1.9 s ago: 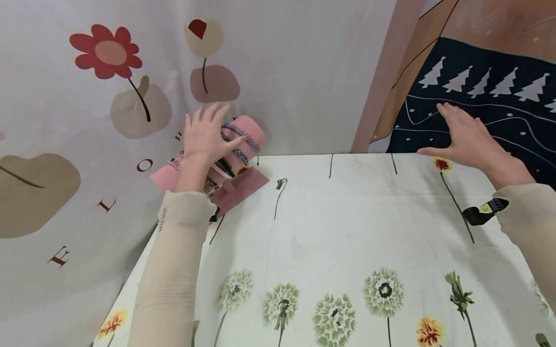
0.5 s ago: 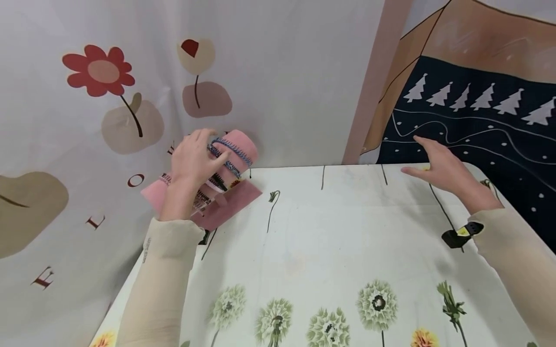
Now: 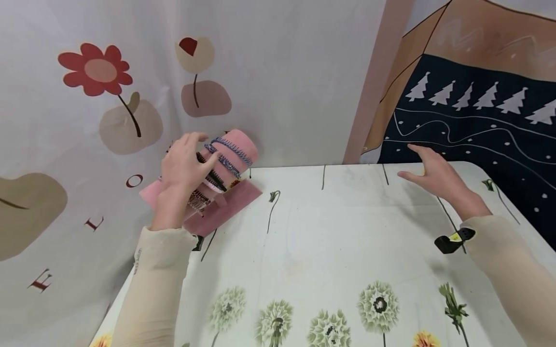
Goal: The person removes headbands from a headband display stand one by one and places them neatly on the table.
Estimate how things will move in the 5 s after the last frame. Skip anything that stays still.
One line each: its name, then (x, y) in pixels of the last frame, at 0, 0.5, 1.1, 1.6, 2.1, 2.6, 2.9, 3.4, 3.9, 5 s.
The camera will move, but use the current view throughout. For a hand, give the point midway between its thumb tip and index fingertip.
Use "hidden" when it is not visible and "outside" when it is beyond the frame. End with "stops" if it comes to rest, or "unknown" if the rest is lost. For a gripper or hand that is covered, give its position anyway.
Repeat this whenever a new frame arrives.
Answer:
left hand: (202, 145) (194, 148) (177, 161) (162, 170) (149, 177) (145, 184) (141, 189) (138, 200) (143, 206) (144, 206)
right hand: (398, 158) (391, 163) (379, 168) (366, 171) (351, 171) (333, 173) (312, 173) (280, 170) (256, 173) (241, 176)

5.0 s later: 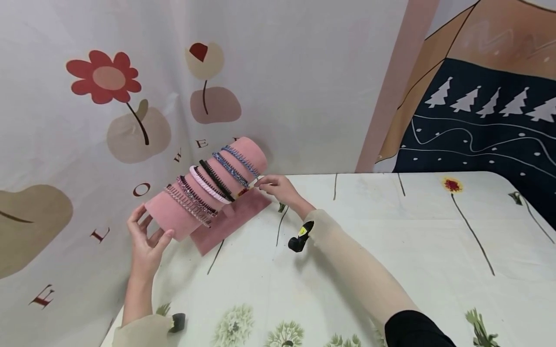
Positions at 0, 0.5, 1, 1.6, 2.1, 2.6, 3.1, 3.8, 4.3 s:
light blue beaded headband: (241, 157) (247, 146) (266, 139) (287, 148) (302, 164) (322, 162) (324, 175) stops
right hand: (250, 185) (260, 171) (273, 164) (292, 174) (305, 188) (323, 189) (334, 196) stops

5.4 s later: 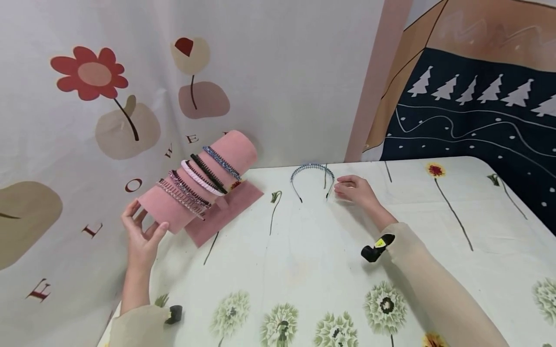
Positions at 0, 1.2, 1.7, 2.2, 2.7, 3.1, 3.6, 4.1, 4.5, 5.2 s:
right hand: (330, 183) (325, 188) (316, 189) (301, 188) (285, 184) (275, 183) (264, 184) (257, 186) (253, 184) (247, 183)

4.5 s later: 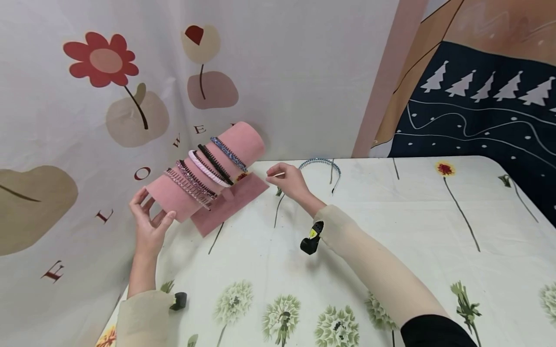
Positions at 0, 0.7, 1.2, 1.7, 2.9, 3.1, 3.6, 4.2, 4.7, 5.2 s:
black headband with blue rhinestones: (229, 152) (229, 152) (229, 152) (229, 152) (229, 150) (230, 150) (233, 147) (236, 145) (241, 139) (245, 132)
right hand: (260, 177) (253, 175) (247, 171) (241, 169) (236, 167) (237, 167) (242, 167) (247, 168) (251, 165) (257, 163)

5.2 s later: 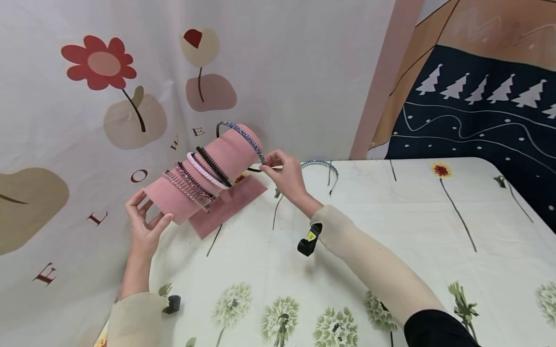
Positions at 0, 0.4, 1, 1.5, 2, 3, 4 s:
black headband with blue rhinestones: (243, 134) (247, 130) (251, 126) (258, 121) (270, 110) (302, 100) (332, 99)
right hand: (255, 165) (259, 162) (261, 161) (267, 156) (275, 148) (310, 135) (346, 126)

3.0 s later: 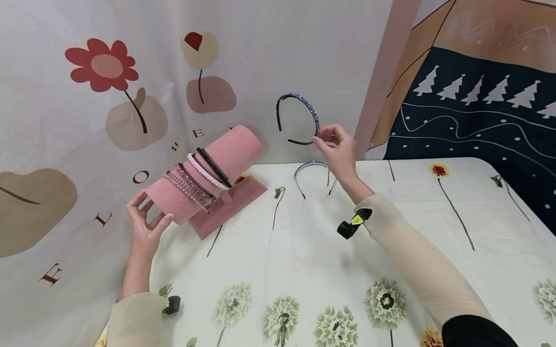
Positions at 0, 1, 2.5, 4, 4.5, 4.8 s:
black headband with blue rhinestones: (301, 101) (330, 100) (355, 109) (366, 134) (366, 141) (366, 144)
right hand: (309, 135) (345, 127) (371, 133) (383, 144) (382, 148) (382, 152)

